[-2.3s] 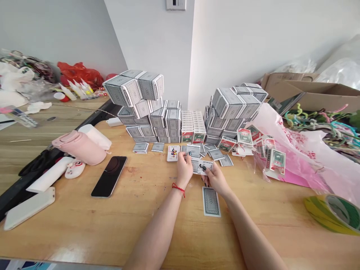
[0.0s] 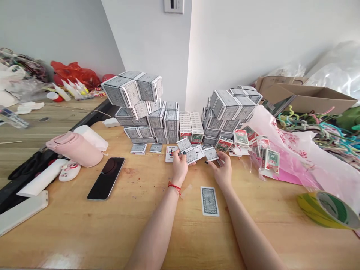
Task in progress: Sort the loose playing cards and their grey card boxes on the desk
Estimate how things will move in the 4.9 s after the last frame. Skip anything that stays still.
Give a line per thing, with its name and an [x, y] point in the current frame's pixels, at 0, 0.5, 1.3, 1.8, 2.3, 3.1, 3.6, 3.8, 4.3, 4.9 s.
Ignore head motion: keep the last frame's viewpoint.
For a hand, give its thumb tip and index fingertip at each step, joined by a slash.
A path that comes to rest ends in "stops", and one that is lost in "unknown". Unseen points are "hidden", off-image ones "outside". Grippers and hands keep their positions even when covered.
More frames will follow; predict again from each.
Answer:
interlocked grey folded-card assembly: [189, 152] [193, 153] [192, 156] [193, 158] [196, 158] [196, 157] [195, 161] [195, 158] [188, 153] [191, 154]
black-and-white joker card: [197, 153] [201, 157] [196, 163] hidden hidden hidden hidden hidden hidden hidden
folded grey card square: [211, 154] [213, 155] [206, 165] [203, 166] [206, 165] [207, 164] [205, 163] [206, 159] [195, 146] [201, 148]
left hand: [185, 154]/[183, 149] [191, 155]/[188, 148] [186, 153]/[188, 152] [190, 154]/[190, 155] [197, 157]/[194, 153] [197, 158]/[193, 157] [195, 161]/[195, 153] [194, 158]/[193, 152] stops
right hand: [208, 161]/[219, 153] [209, 162]/[219, 153] [200, 173]/[205, 158] [200, 173]/[202, 159] [201, 170]/[205, 156] [217, 163]/[225, 157] [217, 163]/[221, 157] [218, 163]/[221, 156] [208, 190]/[207, 175] [207, 203]/[206, 184]

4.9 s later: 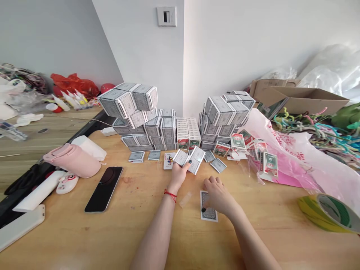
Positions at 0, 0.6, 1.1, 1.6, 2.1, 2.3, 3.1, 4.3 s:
grey-backed card with colourful printed face: [209, 206] [210, 207] [209, 167] [207, 168] [209, 166] [209, 166] [206, 170] [202, 173]
left hand: [191, 163]/[189, 158] [191, 163]/[189, 158] [190, 162]/[187, 157] [187, 161]/[173, 153] stops
right hand: [207, 211]/[205, 191] [212, 213]/[208, 191] [217, 167]/[216, 169] [213, 168]/[216, 165] [213, 166]/[219, 167] [213, 166]/[219, 166] [208, 172]/[207, 170] [205, 175]/[205, 174]

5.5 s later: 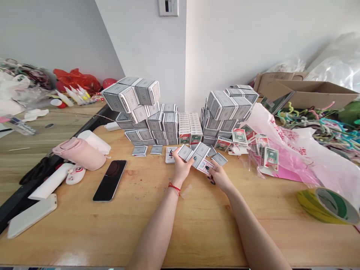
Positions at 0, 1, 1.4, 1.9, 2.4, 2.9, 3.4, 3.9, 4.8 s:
folded grey card square: [202, 150] [208, 153] [209, 154] [206, 151] stops
left hand: [193, 159]/[182, 149] [199, 162]/[186, 151] [201, 164]/[187, 151] [191, 158]/[184, 151] [196, 161]/[185, 152] stops
right hand: [206, 168]/[207, 167] [205, 167]/[205, 166] [204, 166]/[204, 165] [204, 166]/[205, 165] [204, 168]/[206, 169] [204, 169]/[205, 169] [204, 170]/[205, 169] [203, 168]/[203, 167] [202, 174]/[204, 174]

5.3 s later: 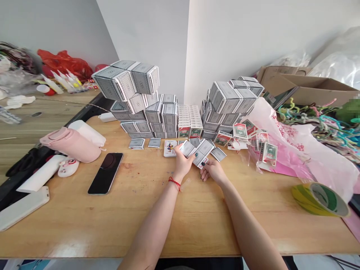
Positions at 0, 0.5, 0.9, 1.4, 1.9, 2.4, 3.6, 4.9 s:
interlocked grey folded-card assembly: [196, 152] [194, 148] [200, 150] [200, 149] [204, 146] [202, 149] [206, 144] [204, 145]
folded grey card square: [205, 148] [204, 142] [209, 144] [210, 146] [218, 145] [215, 148] [219, 148] [215, 146]
left hand: [195, 155]/[183, 145] [195, 152]/[181, 143] [199, 154]/[186, 143] [199, 155]/[185, 142] [206, 162]/[203, 158] [203, 162]/[201, 166] [199, 156]/[199, 160] [175, 149]/[171, 141]
right hand: [201, 167]/[202, 168] [204, 160]/[202, 164] [203, 162]/[199, 161] [201, 159]/[201, 163] [206, 156]/[206, 160] [202, 158]/[204, 159] [210, 154]/[209, 158] [209, 153]/[209, 157]

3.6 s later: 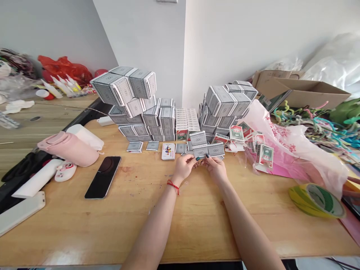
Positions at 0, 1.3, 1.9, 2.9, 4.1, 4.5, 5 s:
interlocked grey folded-card assembly: [204, 146] [202, 147] [201, 148] [205, 147] [192, 151] [189, 159] [189, 160]
folded grey card square: [216, 150] [212, 148] [212, 148] [214, 148] [195, 163] [186, 172] [185, 172]
colourful joker card: [168, 151] [169, 149] [169, 150] [176, 148] [204, 154] [214, 151] [218, 154]
left hand: [197, 159]/[197, 163] [173, 152]/[170, 144] [171, 153]/[170, 145] [174, 153]/[179, 154] [177, 148]/[179, 150] [182, 150]/[182, 149] [181, 150]/[181, 148]
right hand: [207, 157]/[206, 161] [207, 156]/[207, 160] [207, 156]/[206, 159] [208, 156]/[208, 157] [210, 157]/[212, 152] [220, 155]/[221, 153] [223, 156]/[224, 152]

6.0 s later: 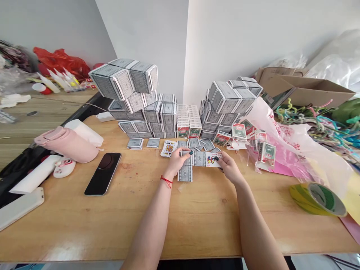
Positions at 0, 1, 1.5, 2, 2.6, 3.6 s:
right hand: [215, 158]/[214, 159] [209, 158]/[209, 160] stops

